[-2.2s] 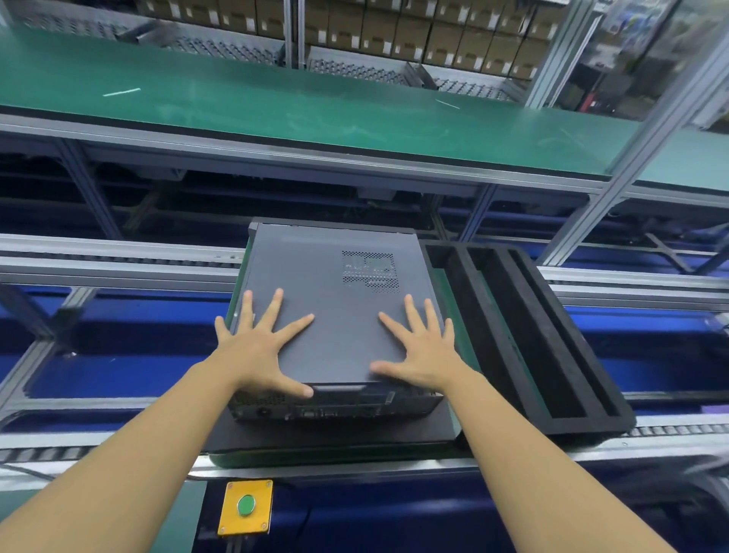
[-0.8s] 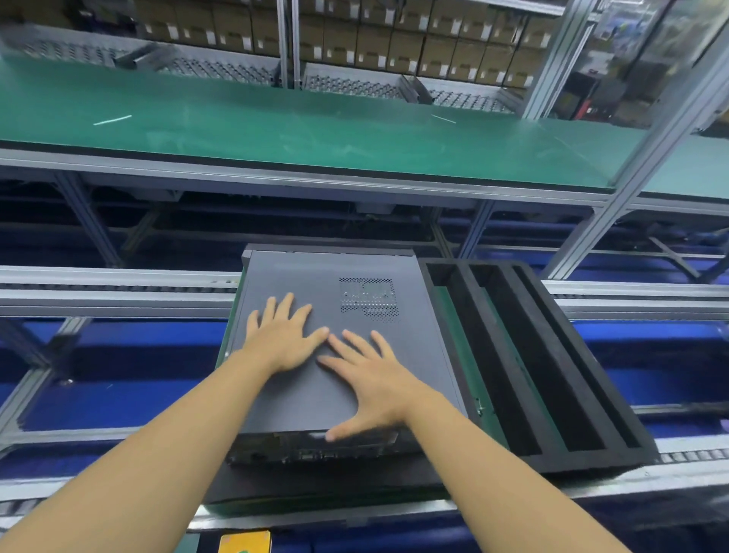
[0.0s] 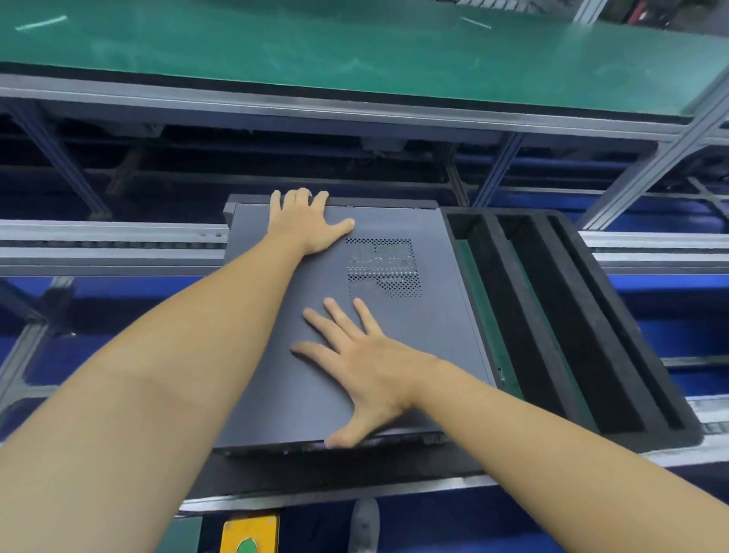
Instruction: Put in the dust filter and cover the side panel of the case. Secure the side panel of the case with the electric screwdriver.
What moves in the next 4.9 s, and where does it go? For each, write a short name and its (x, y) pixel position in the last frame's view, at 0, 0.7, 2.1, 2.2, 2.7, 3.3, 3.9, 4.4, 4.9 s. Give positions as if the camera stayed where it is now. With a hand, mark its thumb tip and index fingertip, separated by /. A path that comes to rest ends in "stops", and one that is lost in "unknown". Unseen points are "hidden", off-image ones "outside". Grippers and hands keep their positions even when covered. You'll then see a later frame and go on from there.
black electric screwdriver: hidden hidden hidden hidden outside outside (117, 526) (552, 376) (672, 409)
left hand: (351, 220)/(323, 194) (342, 204)/(319, 197) (184, 382)/(203, 394) (92, 440)/(130, 436) outside outside (32, 544)/(60, 528) (466, 360)/(480, 372) (536, 369)/(546, 369)
right hand: (325, 438)/(300, 335) (326, 431)/(298, 324) (239, 428)/(214, 435) (159, 482)/(132, 497) outside outside outside/(114, 528) (535, 392)/(527, 358) (661, 414)/(654, 394)

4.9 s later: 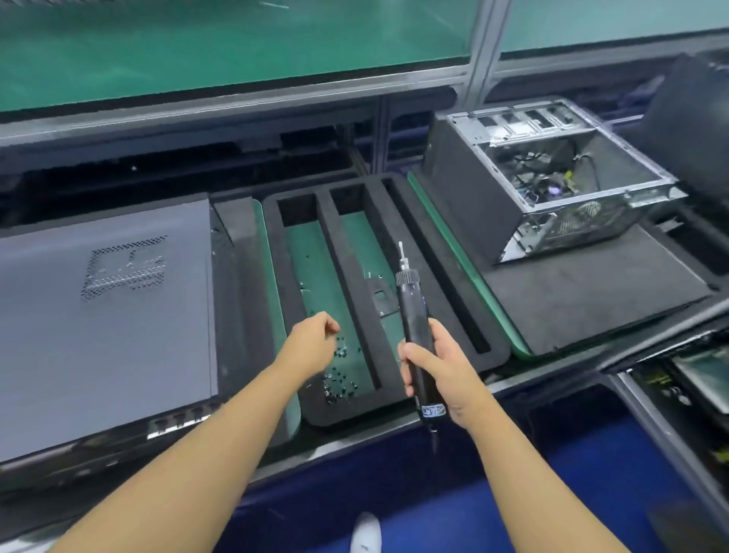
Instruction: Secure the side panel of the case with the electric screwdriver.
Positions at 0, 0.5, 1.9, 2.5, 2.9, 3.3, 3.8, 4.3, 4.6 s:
black electric screwdriver: (418, 340) (407, 341) (231, 445) outside outside outside outside (217, 552) outside
small screw: hidden hidden (174, 316) (44, 428) (122, 383) (173, 447) (178, 437) (175, 429) (172, 431)
left hand: (328, 333)/(339, 330) (345, 372)/(348, 364) (165, 305)/(179, 306) (37, 408)/(45, 430) (117, 372)/(139, 385) (161, 430)/(178, 357) (189, 405)/(198, 353) stops
right hand: (399, 348)/(412, 329) (394, 350)/(395, 340) (219, 504)/(208, 413) outside/(67, 534) outside/(120, 492) outside/(221, 505) outside/(227, 491) outside/(225, 481) outside/(220, 480)

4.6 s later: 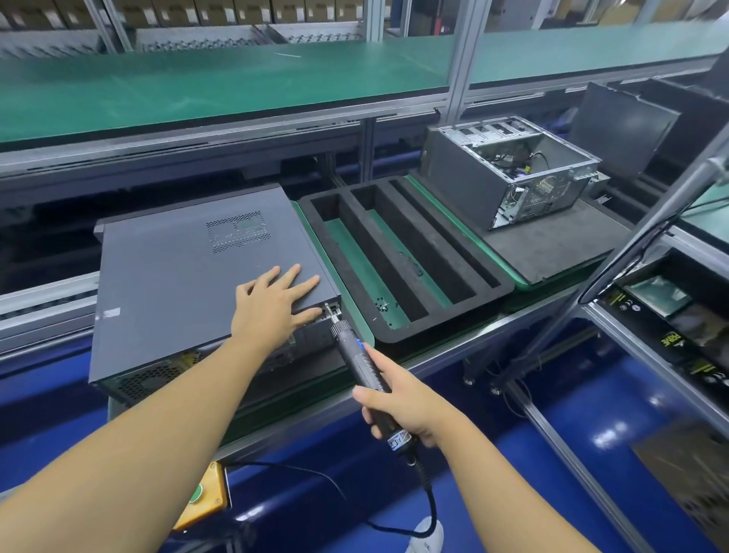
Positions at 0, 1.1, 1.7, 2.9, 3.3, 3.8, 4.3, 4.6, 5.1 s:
black electric screwdriver: (368, 380) (421, 333) (455, 277) (452, 269) (444, 283) (437, 338) (405, 360) (408, 361) (385, 362)
small screw: hidden hidden hidden (383, 266) (377, 250) (364, 273) (332, 282) (331, 279) (321, 274)
left hand: (319, 303)/(316, 270) (354, 290)/(350, 288) (383, 291)/(395, 293) (388, 259)/(388, 257) (382, 245)/(392, 243) (364, 271)/(374, 269) (333, 278)/(338, 282) (330, 278)/(337, 281) (319, 275)/(330, 274)
right hand: (350, 391)/(357, 340) (406, 350)/(411, 299) (447, 284)/(446, 255) (445, 279)/(439, 249) (439, 300)/(425, 257) (431, 359)/(412, 302) (399, 382)/(380, 321) (400, 384)/(382, 319) (374, 387)/(365, 316)

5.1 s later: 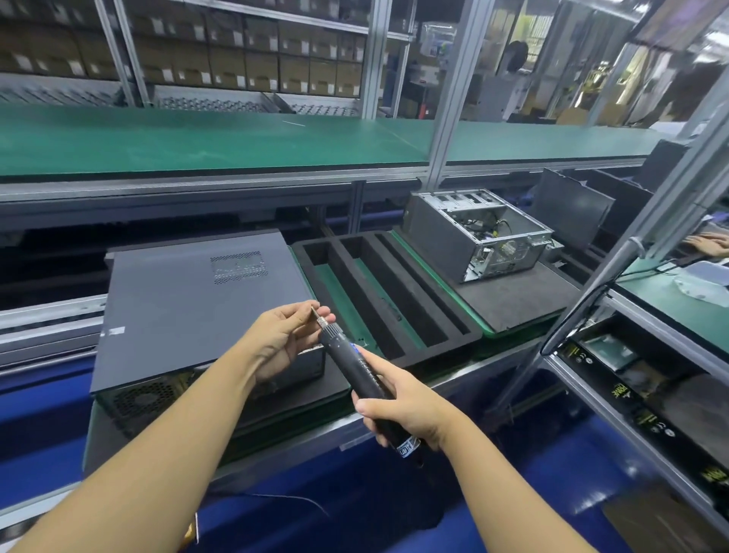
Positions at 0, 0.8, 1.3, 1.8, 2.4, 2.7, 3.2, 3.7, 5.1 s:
black electric screwdriver: (364, 383) (207, 451) (206, 470) (201, 464) (204, 461) (194, 463) (190, 462) (196, 466) outside
small screw: (312, 308) (174, 361) (180, 376) (175, 375) (175, 374) (174, 375) (175, 374) (174, 376) hidden
left hand: (313, 306)/(322, 307) (150, 393)/(159, 353) (147, 378)/(156, 348) (146, 376)/(155, 347) (146, 376)/(155, 346) (146, 377)/(155, 347) (147, 376)/(154, 347) (168, 379)/(157, 354) outside
right hand: (354, 404)/(349, 343) (185, 477)/(204, 404) (185, 498)/(207, 422) (177, 490)/(201, 419) (183, 482)/(208, 412) (168, 480)/(199, 414) (161, 477)/(197, 415) (171, 489)/(198, 419) outside

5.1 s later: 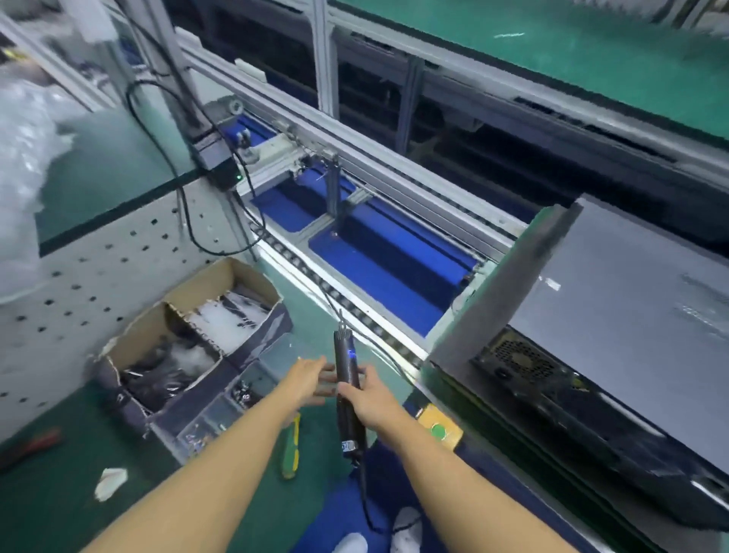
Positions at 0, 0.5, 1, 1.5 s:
black electric screwdriver: (349, 388) (331, 395) (336, 386) (336, 386)
left hand: (327, 360)/(340, 370) (313, 386)/(317, 381) (382, 377)/(385, 380) (414, 422)/(417, 417)
right hand: (337, 386)/(344, 377) (319, 393)/(339, 386) (421, 392)/(422, 384) (443, 466)/(438, 437)

